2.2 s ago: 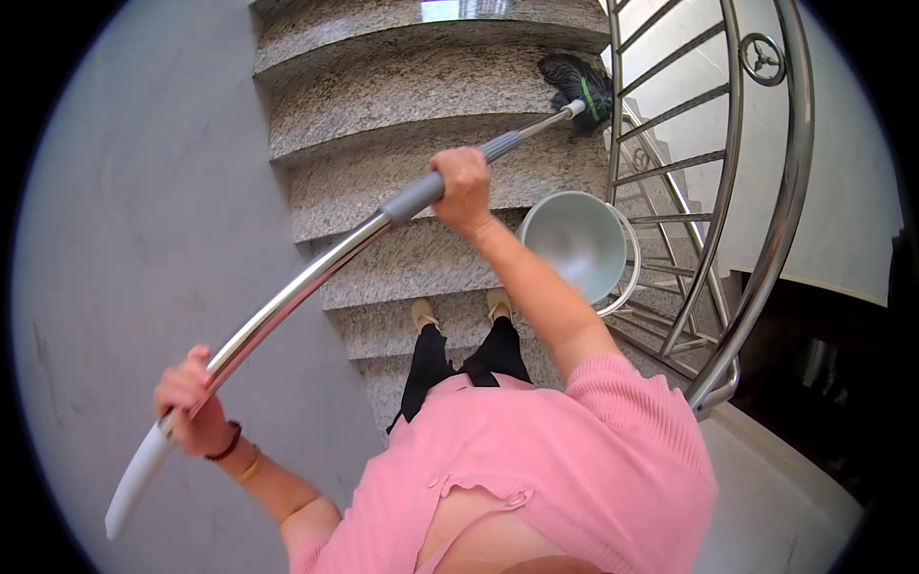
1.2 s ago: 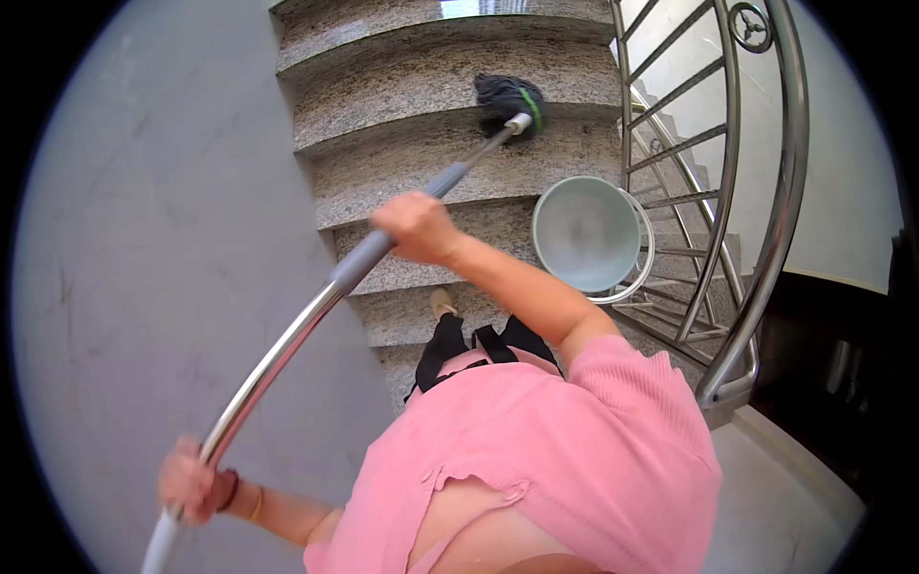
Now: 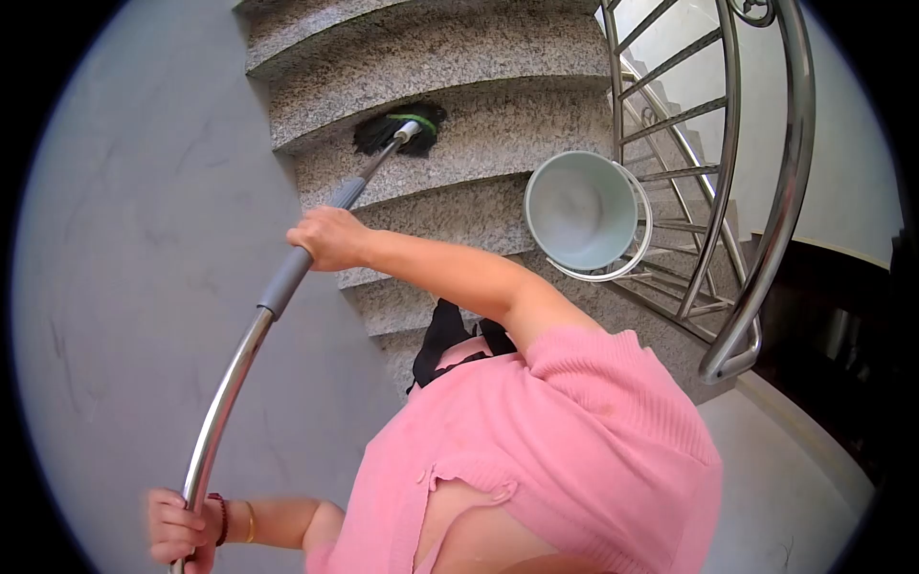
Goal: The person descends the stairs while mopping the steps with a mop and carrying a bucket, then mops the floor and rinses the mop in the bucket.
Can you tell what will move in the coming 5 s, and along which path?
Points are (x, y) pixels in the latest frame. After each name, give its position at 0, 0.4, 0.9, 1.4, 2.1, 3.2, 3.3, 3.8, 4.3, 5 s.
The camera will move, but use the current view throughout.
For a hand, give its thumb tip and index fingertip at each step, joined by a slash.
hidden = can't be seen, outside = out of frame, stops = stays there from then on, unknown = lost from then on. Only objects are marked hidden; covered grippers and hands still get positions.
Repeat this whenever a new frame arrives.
mop with steel pole and dark string head: (286, 280) (454, 160) (381, 169) (204, 343) (345, 263) (210, 389) (219, 384) (451, 194) (442, 199) (176, 335)
left hand: (195, 568)/(190, 546) (243, 315)/(251, 320) (182, 390)/(185, 381) (201, 528)/(203, 522) (206, 428)/(218, 421) outside outside (144, 392)/(161, 380) (139, 371)/(152, 369) unknown
right hand: (303, 251)/(306, 244) (463, 148)/(468, 144) (429, 140)/(429, 128) (229, 306)/(222, 298) (395, 220)/(391, 212) (228, 362)/(224, 353) (238, 353)/(235, 344) (459, 173)/(467, 167) (459, 177)/(466, 172) (201, 307)/(193, 297)

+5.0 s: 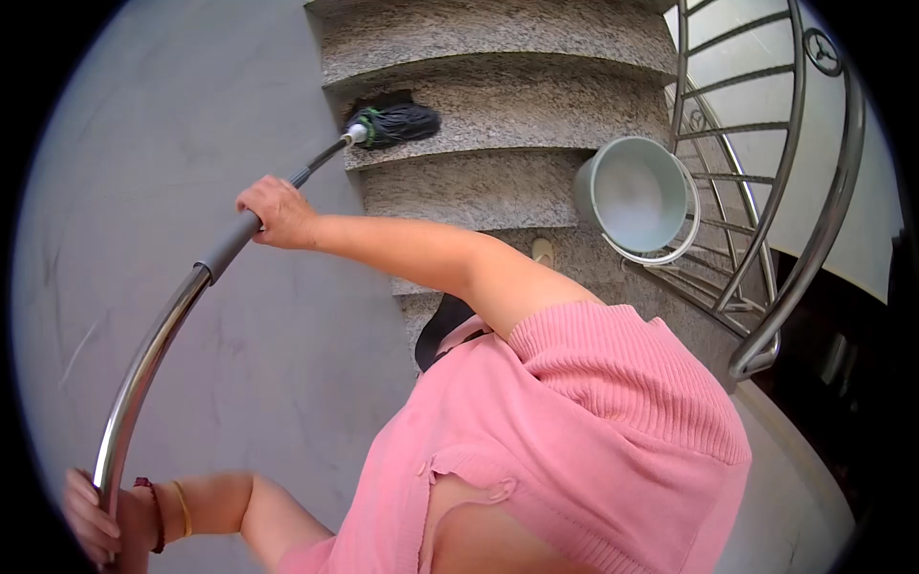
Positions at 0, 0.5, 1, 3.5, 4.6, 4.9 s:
mop with steel pole and dark string head: (228, 245) (284, 177) (458, 128) (558, 411) (566, 429) (448, 468)
pale green bucket with white handle: (635, 195) (636, 196) (628, 195) (606, 396) (589, 400) (589, 400)
right hand: (254, 223)/(247, 208) (649, 245)/(649, 246) (663, 251)/(660, 254) (610, 404)/(611, 408) (626, 409)/(623, 408) (555, 338)/(553, 335)

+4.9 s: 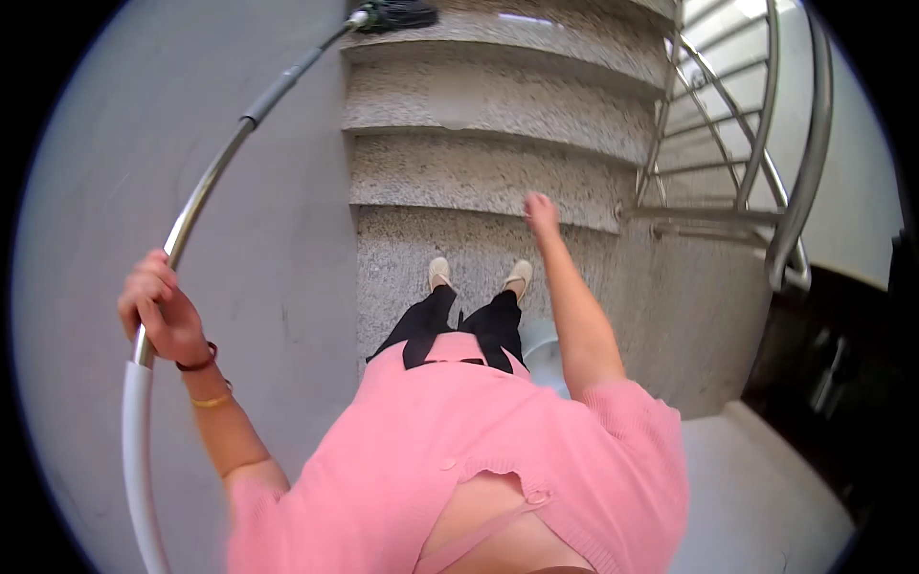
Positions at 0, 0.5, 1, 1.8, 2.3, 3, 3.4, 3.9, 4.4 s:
mop with steel pole and dark string head: (270, 98) (222, 234) (283, 195) (488, 120) (258, 194) (331, 181) (510, 121) (329, 164) (229, 255)
left hand: (144, 287)/(156, 300) (150, 441)/(159, 445) (161, 373)/(173, 381) (290, 173)/(296, 172) (175, 367)/(180, 368) (121, 362)/(135, 356) (300, 115)/(312, 109) (134, 313)/(141, 304) (153, 439)/(159, 434)
right hand: (528, 191)/(525, 194) (256, 172)/(258, 179) (311, 151)/(316, 155) (537, 117)/(538, 122) (296, 149)/(303, 151) (388, 146)/(391, 154) (550, 126)/(553, 134) (397, 136)/(403, 142) (262, 204)/(270, 208)

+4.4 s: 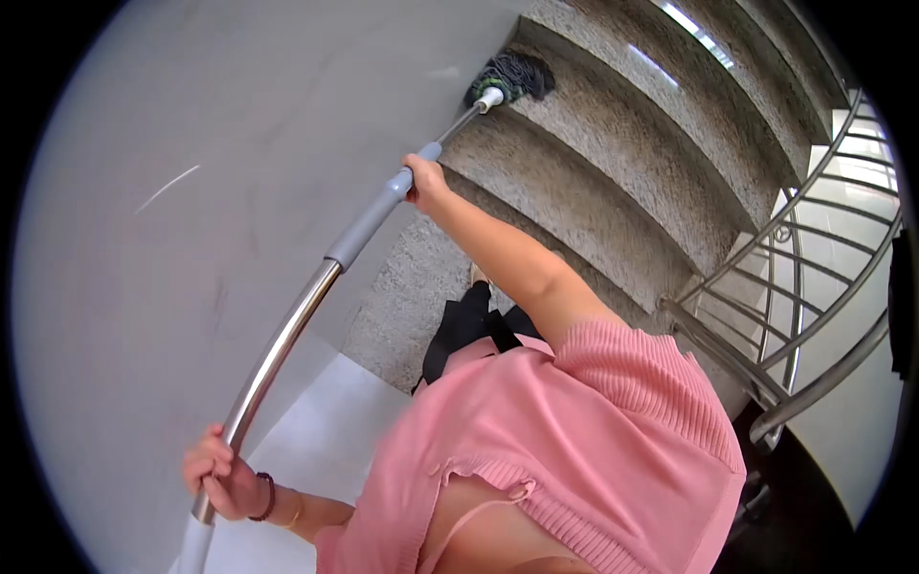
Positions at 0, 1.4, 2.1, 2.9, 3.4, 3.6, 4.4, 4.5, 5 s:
mop with steel pole and dark string head: (366, 225) (670, 276) (531, 258) (395, 261) (627, 327) (661, 371) (583, 321) (546, 306) (355, 264)
left hand: (205, 476)/(212, 467) (629, 261)/(623, 248) (279, 356)/(279, 329) (148, 458)/(147, 430) (577, 336)/(577, 319) (670, 392)/(668, 377) (405, 465)/(400, 430) (303, 479)/(296, 444) (233, 548)/(222, 530)
right hand: (401, 153)/(404, 160) (669, 271)/(665, 277) (541, 236)/(541, 242) (419, 215)/(420, 222) (615, 298)/(610, 299) (643, 342)/(639, 343) (580, 285)/(576, 288) (551, 266)/(548, 270) (382, 212)/(386, 217)

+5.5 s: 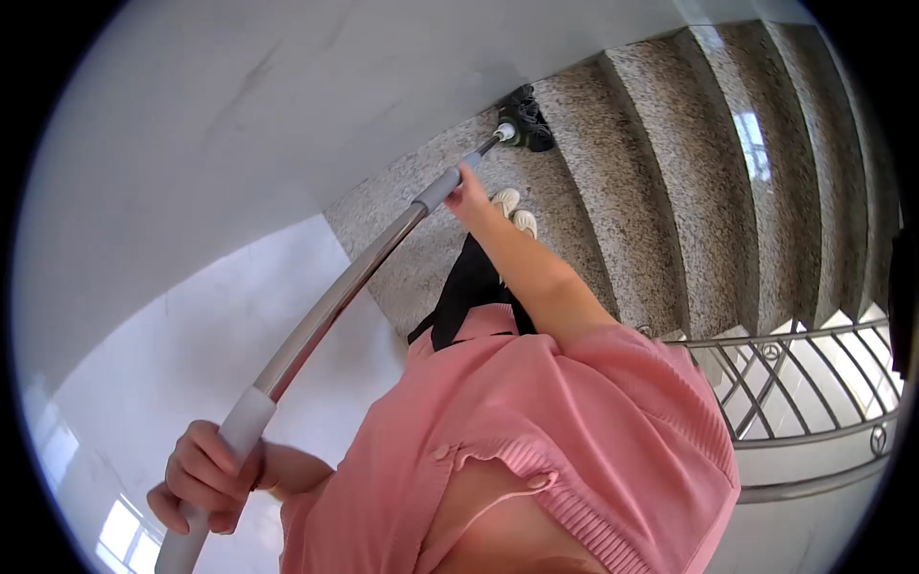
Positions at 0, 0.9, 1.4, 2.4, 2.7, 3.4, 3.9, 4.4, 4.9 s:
mop with steel pole and dark string head: (437, 191) (262, 313) (243, 325) (476, 314) (549, 361) (412, 334) (275, 294) (249, 332) (329, 321)
left hand: (229, 524)/(193, 518) (186, 470)/(188, 464) (167, 484)/(157, 477) (187, 402)/(188, 392) (380, 358)/(388, 346) (205, 441)/(203, 426) (200, 437)/(204, 436) (211, 474)/(209, 465) (206, 481)/(203, 466)
right hand: (457, 162)/(452, 169) (297, 271)/(305, 269) (256, 303)/(264, 300) (473, 268)/(477, 269) (551, 320)/(551, 320) (430, 278)/(436, 280) (301, 268)/(310, 268) (264, 314)/(270, 313) (335, 292)/(339, 294)

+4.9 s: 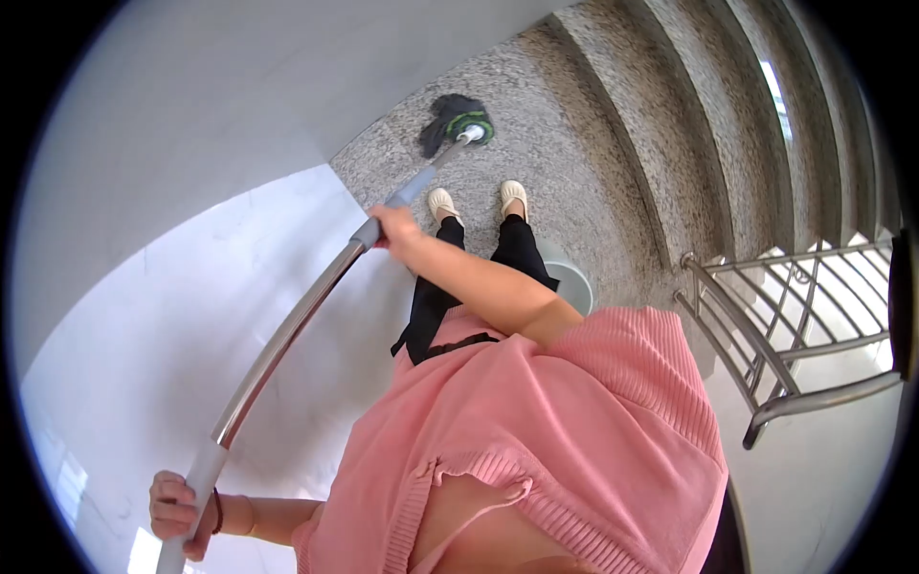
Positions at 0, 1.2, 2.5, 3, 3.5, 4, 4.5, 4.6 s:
mop with steel pole and dark string head: (376, 225) (671, 463) hidden hidden hidden (673, 444) (656, 461) (669, 464)
pale green bucket with white handle: (566, 284) (566, 284) (566, 284) (565, 308) (564, 331) (562, 353) (566, 373) (566, 370)
left hand: (194, 547)/(185, 520) outside unknown
right hand: (368, 207)/(372, 212) (542, 384)/(536, 382) unknown

